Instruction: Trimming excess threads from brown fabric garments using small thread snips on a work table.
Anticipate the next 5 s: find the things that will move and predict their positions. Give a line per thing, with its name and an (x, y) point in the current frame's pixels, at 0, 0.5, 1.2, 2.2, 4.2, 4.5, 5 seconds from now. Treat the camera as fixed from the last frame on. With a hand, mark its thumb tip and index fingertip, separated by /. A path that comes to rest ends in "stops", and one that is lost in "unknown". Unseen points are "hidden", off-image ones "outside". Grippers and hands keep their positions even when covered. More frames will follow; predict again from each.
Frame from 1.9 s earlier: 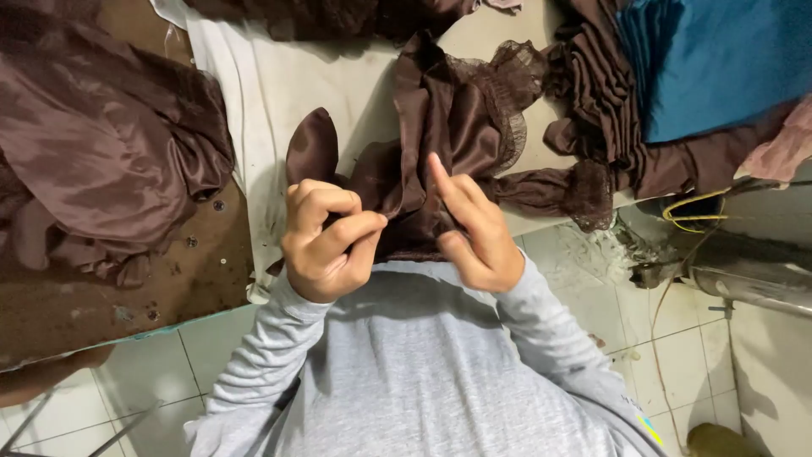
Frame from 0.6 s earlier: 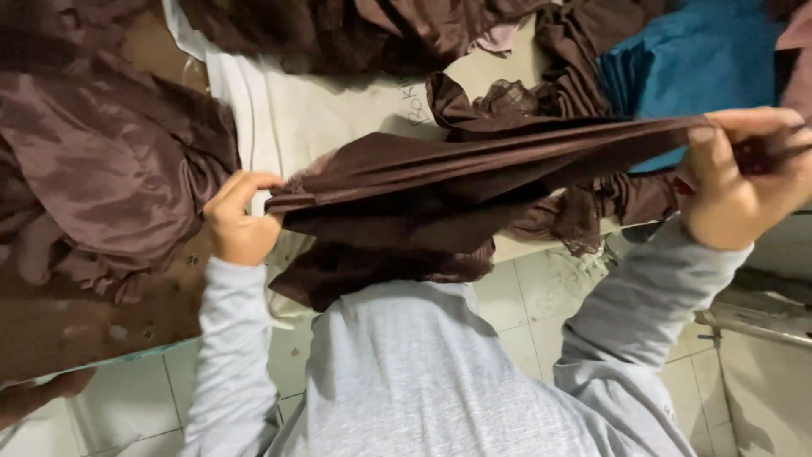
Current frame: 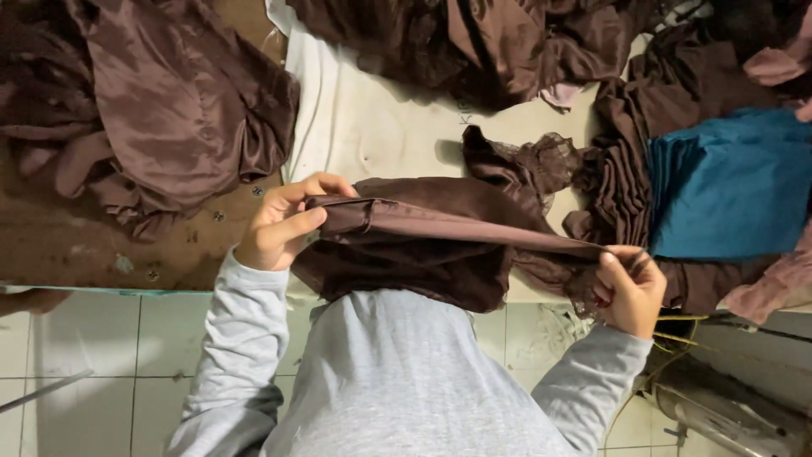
brown satin garment with lace trim: (425, 235) (441, 234) (456, 232) (460, 233) (531, 159) (487, 156) (481, 155)
small red thread snips: (631, 264) (516, 238) (732, 269) (653, 262) hidden (711, 252) (696, 271)
left hand: (322, 212)/(346, 203) (390, 239)/(380, 230) (362, 200)/(372, 184) (314, 203)/(299, 194) (433, 113)/(421, 111) (549, 234)/(543, 179) (579, 218)/(591, 188)
right hand: (608, 254)/(609, 256) (507, 237)/(499, 202) (692, 246)/(680, 257) (643, 239)/(636, 249) (765, 309)/(780, 298) (680, 221)/(665, 224) (682, 233)/(660, 246)

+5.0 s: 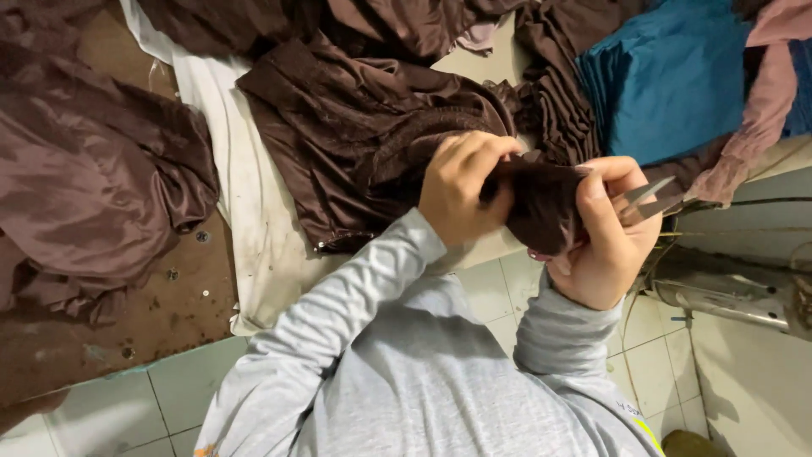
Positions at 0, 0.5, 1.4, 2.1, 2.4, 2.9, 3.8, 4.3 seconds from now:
brown satin garment with lace trim: (393, 146) (392, 155) (384, 189) (390, 193) (384, 191) (363, 191) (389, 186) (395, 201)
small red thread snips: (632, 206) (643, 226) (693, 184) (684, 210) (680, 210) (657, 201) (632, 154) (613, 164)
left hand: (513, 177)/(516, 144) (519, 211)/(505, 161) (211, 246)/(191, 226) (128, 223)/(151, 241) (125, 236)/(152, 247) (177, 253)/(203, 251) (294, 240)/(287, 236) (264, 237)/(272, 227)
right hand: (608, 171)/(592, 188) (597, 199)/(582, 208) (692, 156)/(678, 183) (665, 179)/(651, 196) (660, 179)/(646, 195) (637, 169)/(633, 190) (572, 148)/(574, 161) (594, 145)/(597, 176)

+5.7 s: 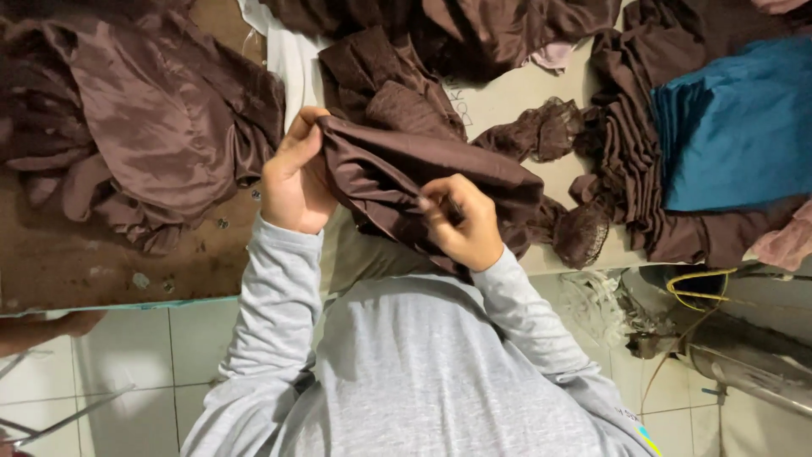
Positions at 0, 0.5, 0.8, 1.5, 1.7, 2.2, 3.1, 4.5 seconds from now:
brown satin garment with lace trim: (425, 171) (407, 206) (438, 206) (432, 206) (419, 213) (443, 227) (462, 226) (440, 230)
small red thread snips: (447, 206) (468, 275) (493, 170) (504, 199) (434, 106) (506, 111) (517, 170) (458, 196)
left hand: (317, 127)/(325, 120) (394, 198)/(407, 157) (388, 226)/(405, 219) (394, 212)/(399, 189) (396, 221)/(400, 195) (397, 217)/(401, 198) (449, 196)/(453, 202) (389, 161)/(402, 161)
right hand: (422, 198)/(426, 186) (453, 300)/(465, 298) (466, 183)/(470, 169) (487, 191)/(492, 192) (421, 107)/(424, 109) (478, 112)/(479, 120) (511, 163)/(508, 153) (436, 201)/(438, 188)

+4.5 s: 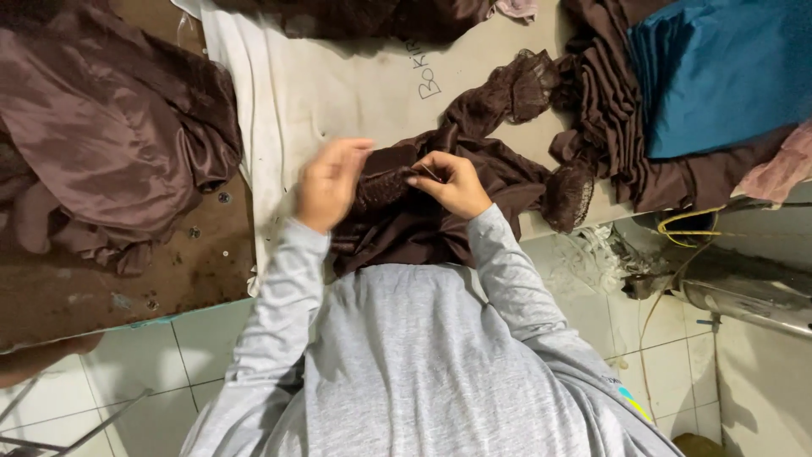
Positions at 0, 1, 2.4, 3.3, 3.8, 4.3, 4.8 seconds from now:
brown satin garment with lace trim: (419, 209) (421, 211) (125, 146) (119, 181) stops
brown satin garment with lace trim: hidden hidden hidden (369, 12) (368, 88) (333, 123) (341, 124)
small red thread snips: (431, 173) (444, 169) (510, 169) (397, 174) (429, 265) (440, 174) (447, 181)
left hand: (348, 149)/(363, 147) (407, 184)/(406, 174) (52, 120)/outside (335, 99)/(335, 57) (380, 159)/(357, 149) (345, 285)/(352, 284) (355, 181)/(315, 161)
right hand: (409, 181)/(410, 167) (416, 173)/(416, 158) (496, 162)/(494, 163) (403, 165)/(400, 161) (415, 289)/(428, 278) (407, 166)/(405, 174) (424, 173)/(426, 180)

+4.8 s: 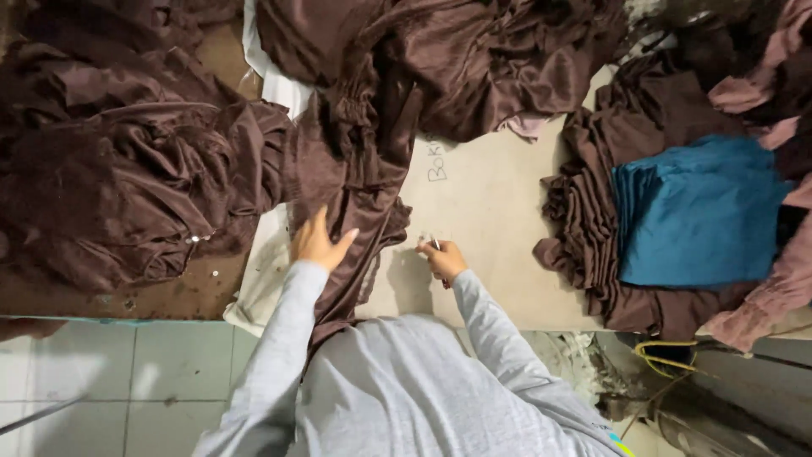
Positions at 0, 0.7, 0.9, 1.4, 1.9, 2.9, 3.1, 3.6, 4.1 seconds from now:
brown satin garment with lace trim: (355, 184) (355, 196) (364, 201) (385, 224) (373, 243) (398, 239) (403, 246) (398, 239) (410, 100)
small red thread snips: (438, 254) (373, 192) (394, 230) (488, 207) (455, 208) (603, 296) (600, 305) hidden hidden
left hand: (354, 235)/(324, 209) (373, 296)/(362, 295) (346, 317)/(328, 331) (356, 231)/(329, 198) (304, 252)/(294, 230) (376, 228)/(366, 192) (363, 249)/(360, 233) (366, 192)/(364, 188) (316, 96)/(320, 62)
right hand: (419, 242)/(419, 249) (365, 198)/(385, 169) (389, 241)/(387, 222) (458, 205)/(467, 207) (443, 205)/(446, 207) (582, 295)/(583, 295) (580, 295)/(589, 304) (505, 216)/(516, 215) unknown

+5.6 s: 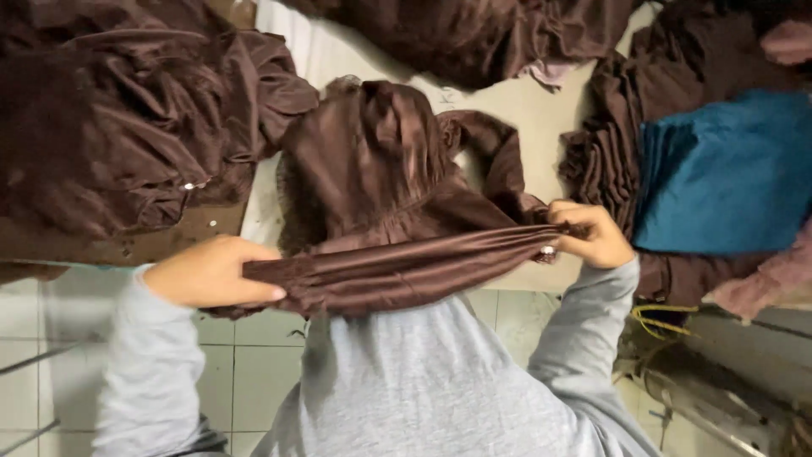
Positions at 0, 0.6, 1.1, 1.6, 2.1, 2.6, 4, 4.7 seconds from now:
brown satin garment with lace trim: (387, 209) (376, 185) (395, 184) (395, 178) (408, 198) (423, 194) (414, 178) (398, 185)
small red thread snips: (574, 230) (503, 165) (457, 165) (473, 156) (512, 195) (514, 194) (532, 124) (470, 195)
left hand: (280, 294)/(279, 275) (321, 143)/(315, 137) (388, 113)/(383, 107) (415, 131)/(419, 135) (426, 206)/(422, 210) (446, 204)/(436, 187) (376, 143)/(389, 143) (359, 164)/(358, 155)
right hand: (542, 239)/(551, 239) (493, 154)/(491, 156) (453, 163)/(449, 148) (444, 163)/(464, 122) (499, 195)/(493, 202) (474, 203)/(479, 172) (485, 123)/(515, 105) (470, 151)/(462, 170)

